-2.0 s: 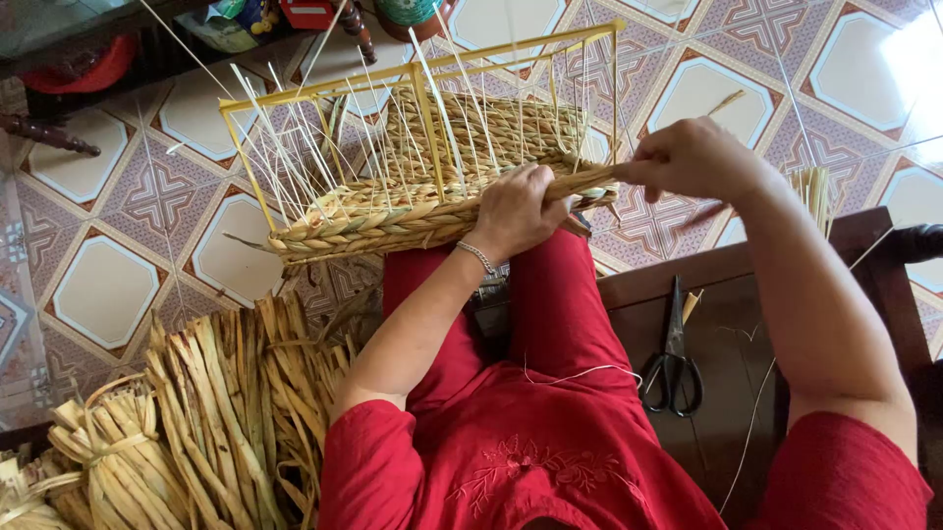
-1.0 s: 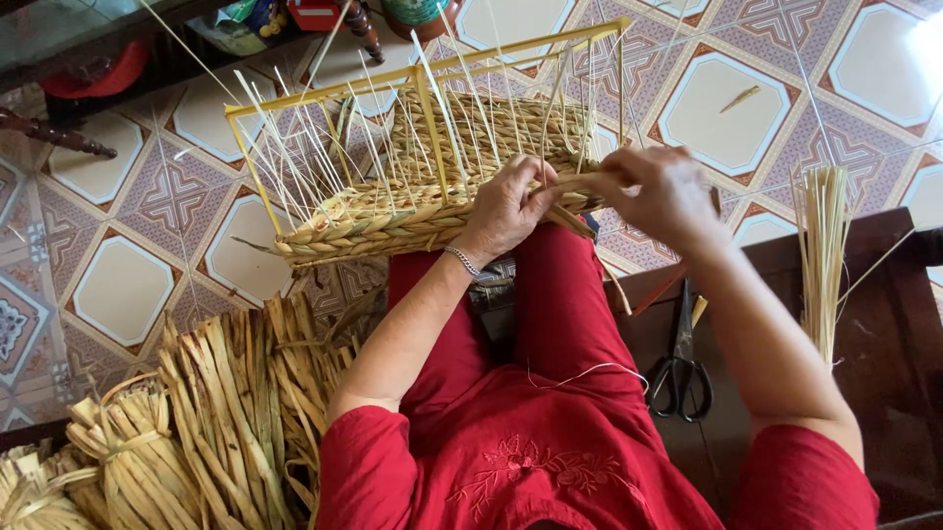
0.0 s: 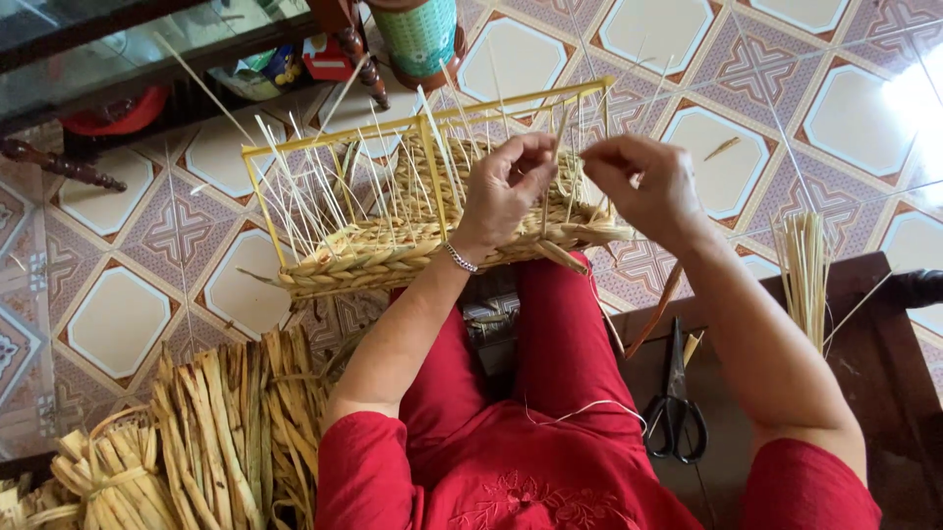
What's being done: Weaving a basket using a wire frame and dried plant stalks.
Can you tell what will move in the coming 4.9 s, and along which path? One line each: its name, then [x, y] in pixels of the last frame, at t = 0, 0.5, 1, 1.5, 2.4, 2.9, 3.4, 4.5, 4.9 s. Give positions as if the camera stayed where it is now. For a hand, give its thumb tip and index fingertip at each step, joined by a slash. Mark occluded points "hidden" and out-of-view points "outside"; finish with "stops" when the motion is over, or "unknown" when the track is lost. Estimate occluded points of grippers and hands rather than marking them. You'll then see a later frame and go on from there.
partly woven basket on a yellow wire frame: [435, 199] [433, 196] [435, 199] [437, 199] [437, 193] [436, 183] [420, 181] [442, 180] [410, 190]
black scissors: [675, 403] [675, 403] [675, 403] [675, 403] [675, 403] [675, 403] [675, 403] [686, 367] [678, 370]
thin pale binding strip: [558, 140] [576, 147] [579, 148] [580, 152] [588, 163] [577, 200] [503, 247] [500, 224] [492, 233]
left hand: [556, 168]/[556, 149] [566, 174]/[565, 161] [578, 158]/[577, 142] [577, 155]/[572, 146] [579, 166]/[577, 171] [493, 197]/[495, 207] [418, 242]/[416, 247] [424, 214]/[420, 210] [421, 220]/[417, 213]
right hand: [591, 165]/[589, 156] [592, 133]/[592, 130] [599, 143]/[593, 143] [595, 137]/[593, 150] [618, 145]/[614, 156] [677, 168]/[673, 178] [693, 172]/[690, 175] [667, 395]/[684, 394] [673, 394]/[694, 377]

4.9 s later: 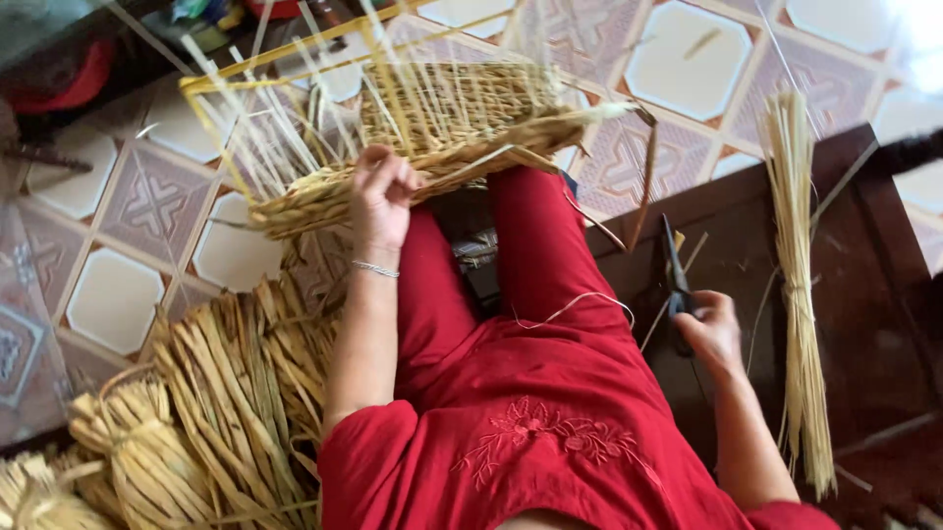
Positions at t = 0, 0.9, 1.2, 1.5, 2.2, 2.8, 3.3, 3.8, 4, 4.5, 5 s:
partly woven basket on a yellow wire frame: [376, 125] [371, 125] [374, 118] [386, 110] [402, 111] [401, 118] [397, 117] [401, 118] [403, 124] [402, 121] [392, 124]
black scissors: [679, 291] [561, 241] [564, 243] [625, 253] [721, 303] [708, 334] stops
dried stalk with a bent reddish-brown tail: [648, 121] [648, 121] [648, 121] [648, 121] [648, 121] [657, 131] [684, 164] [686, 166] [649, 261] [654, 262] [647, 285]
thin pale binding strip: [471, 165] [480, 157] [491, 164] [472, 150] [550, 109] hidden hidden hidden hidden hidden hidden
left hand: [393, 158]/[387, 150] [436, 132]/[430, 126] [454, 153]/[449, 149] [421, 158]/[421, 158] [551, 122]/[542, 122] [527, 126]/[516, 118] [523, 115]/[518, 68] [549, 173]/[562, 123] [577, 171]/[548, 159] [544, 139]/[539, 139] [557, 116]/[554, 90]
right hand: [676, 317]/[697, 299] [603, 235]/[548, 236] [593, 236]/[548, 240] [629, 254]/[607, 249] [702, 321]/[737, 308] [587, 146]/[588, 115] [566, 177]/[573, 145] [565, 140]/[561, 137] [568, 134]/[576, 126] [566, 142]/[587, 144] [581, 135]/[595, 144]

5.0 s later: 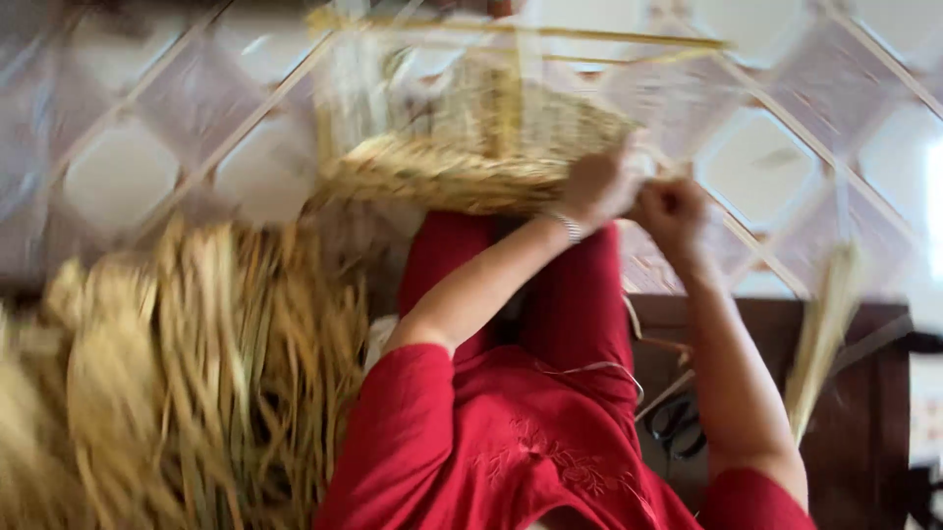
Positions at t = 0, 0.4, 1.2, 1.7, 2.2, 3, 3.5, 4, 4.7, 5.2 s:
partly woven basket on a yellow wire frame: [494, 118] [482, 131] [502, 124] [520, 131] [558, 135] [527, 128] stops
black scissors: [678, 420] [678, 420] [678, 420] [678, 420] [678, 420] [741, 392] [663, 332] [624, 312] [633, 318] [746, 336]
long dried stalk with a dark cut end: hidden hidden [324, 220] [553, 232] [618, 204] [555, 234] [584, 291] [587, 312] [578, 340] [555, 313]
dried stalk with a bent reddish-brown tail: [663, 346] hidden hidden [658, 225] [715, 277] stops
left hand: [638, 167]/[645, 144] [413, 216]/[406, 206] [317, 248]/[323, 251] [555, 248]/[543, 223] [607, 221]/[605, 207] [589, 211]/[589, 201] [585, 217]/[591, 213] [584, 227]/[590, 224] [597, 248]/[601, 255] [579, 223]/[577, 229]
right hand: [647, 192]/[656, 204] [654, 207]/[666, 211] [651, 201]/[664, 213] [666, 212]/[683, 204] [745, 375]/[753, 378] [721, 393]/[759, 399] [634, 342]/[667, 291] [591, 335]/[631, 283] [594, 337]/[631, 293] [707, 327]/[733, 322]

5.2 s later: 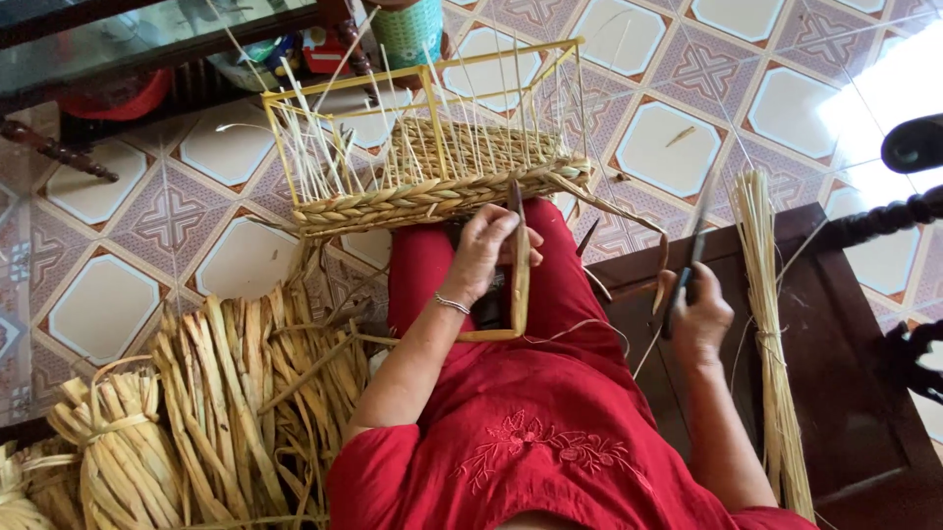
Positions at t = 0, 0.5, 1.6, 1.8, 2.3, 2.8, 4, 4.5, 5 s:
partly woven basket on a yellow wire frame: [433, 147] [433, 147] [417, 115] [420, 114] [425, 112] [425, 112] [432, 124] [426, 127] [412, 126]
black scissors: [688, 268] [689, 331] [723, 240] stops
long dried stalk with a dark cut end: [519, 302] [489, 286] [716, 198] [681, 282] [686, 168] [679, 204] [657, 212] [647, 346] [652, 218]
dried stalk with a bent reddish-brown tail: [656, 228] [656, 228] [629, 219] [634, 224] [584, 237] [620, 287] [587, 167] [563, 187] [634, 167]
left hand: [512, 216]/[515, 222] [520, 228]/[519, 215] [526, 167]/[524, 144] [523, 169]/[522, 162] [525, 184]/[519, 179] [520, 150]/[520, 103] [550, 169]/[546, 164] [548, 161]/[536, 157] [547, 153]/[551, 146]
right hand: [667, 276]/[688, 264] [674, 347]/[704, 335] [750, 64]/[748, 64] [604, 133]/[612, 125] [535, 168]/[547, 161] [561, 175]/[566, 160] [580, 149]/[585, 155] [563, 174]/[595, 183] [628, 163]/[664, 150]

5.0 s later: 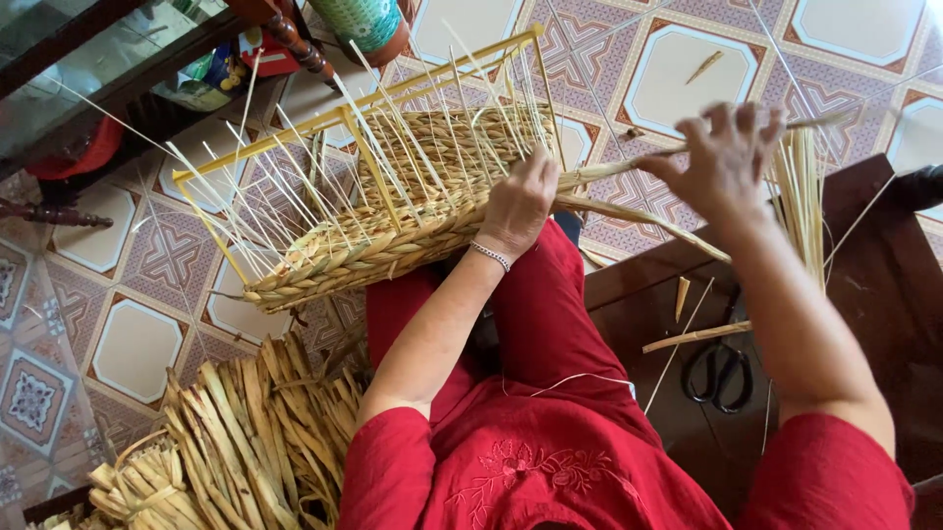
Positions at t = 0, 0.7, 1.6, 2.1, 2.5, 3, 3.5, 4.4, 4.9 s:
partly woven basket on a yellow wire frame: [380, 177] [383, 181] [392, 186] [382, 184] [385, 183] [399, 183] [402, 183] [392, 171] [366, 210]
long dried stalk with a dark cut end: [670, 227] [640, 74] [595, 62] [475, 73] [577, 80] [605, 104] [623, 106] [676, 131] [538, 172]
dried stalk with a bent reddish-brown tail: [648, 159] [575, 183] [590, 220] [588, 227] [593, 226] [595, 232] [596, 236] [578, 229] hidden
left hand: [543, 164]/[545, 157] [552, 168]/[541, 150] [555, 170]/[551, 173] [570, 173]/[555, 184] [562, 164]/[556, 183] [564, 170]/[565, 191] [578, 170]/[568, 189] [551, 167]/[536, 179] [414, 253]/[406, 272]
right hand: [634, 172]/[676, 152] [575, 149]/[586, 139] [574, 136]/[571, 136] [591, 146]/[586, 146] [660, 134]/[643, 133] [690, 133]/[664, 154] [702, 162]/[683, 161] [726, 164]/[717, 177] [551, 154]/[540, 151]

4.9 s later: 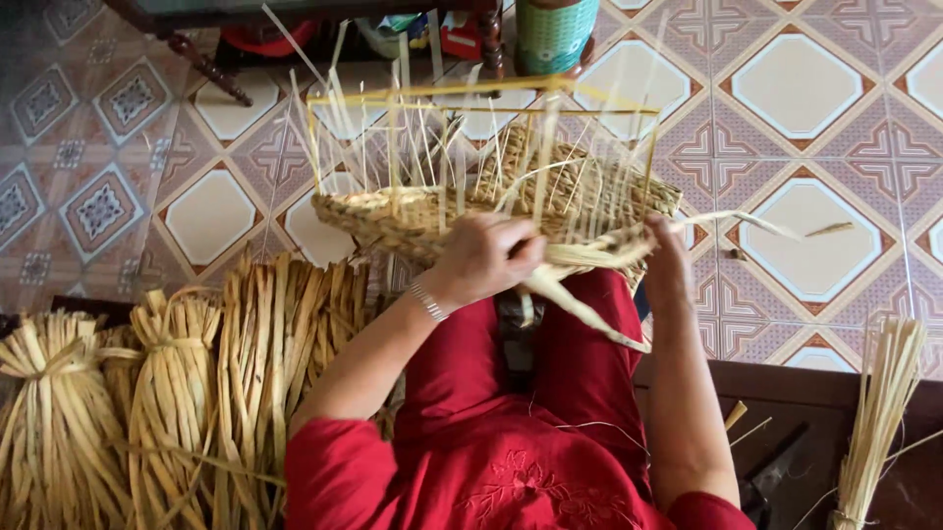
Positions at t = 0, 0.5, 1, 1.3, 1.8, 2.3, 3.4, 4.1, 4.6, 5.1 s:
partly woven basket on a yellow wire frame: [494, 184] [495, 209] [573, 220] [565, 232] [573, 232] [559, 240] [561, 234] [564, 225] [574, 231] [574, 236]
long dried stalk with a dark cut end: [663, 230] [679, 217] [729, 318] [722, 339] [675, 328] [662, 335] [727, 334] [636, 296] [651, 397] [659, 403]
left hand: [539, 238]/[521, 251] [462, 279]/[449, 286] [450, 261]/[434, 267] [445, 265]/[442, 267] [458, 264]/[455, 269] [457, 263]/[455, 270] [481, 296]/[485, 268] [471, 286]/[469, 276] [480, 262]/[473, 253] [519, 268]/[511, 261]
right hand: [667, 222]/[653, 215] [660, 210]/[643, 212] [720, 297]/[707, 288] [710, 315]/[690, 303] [669, 357]/[671, 371] [477, 330]/[479, 325] [503, 294]/[501, 298] [508, 292]/[529, 284] [523, 316]/[528, 304] [522, 338]/[520, 323]

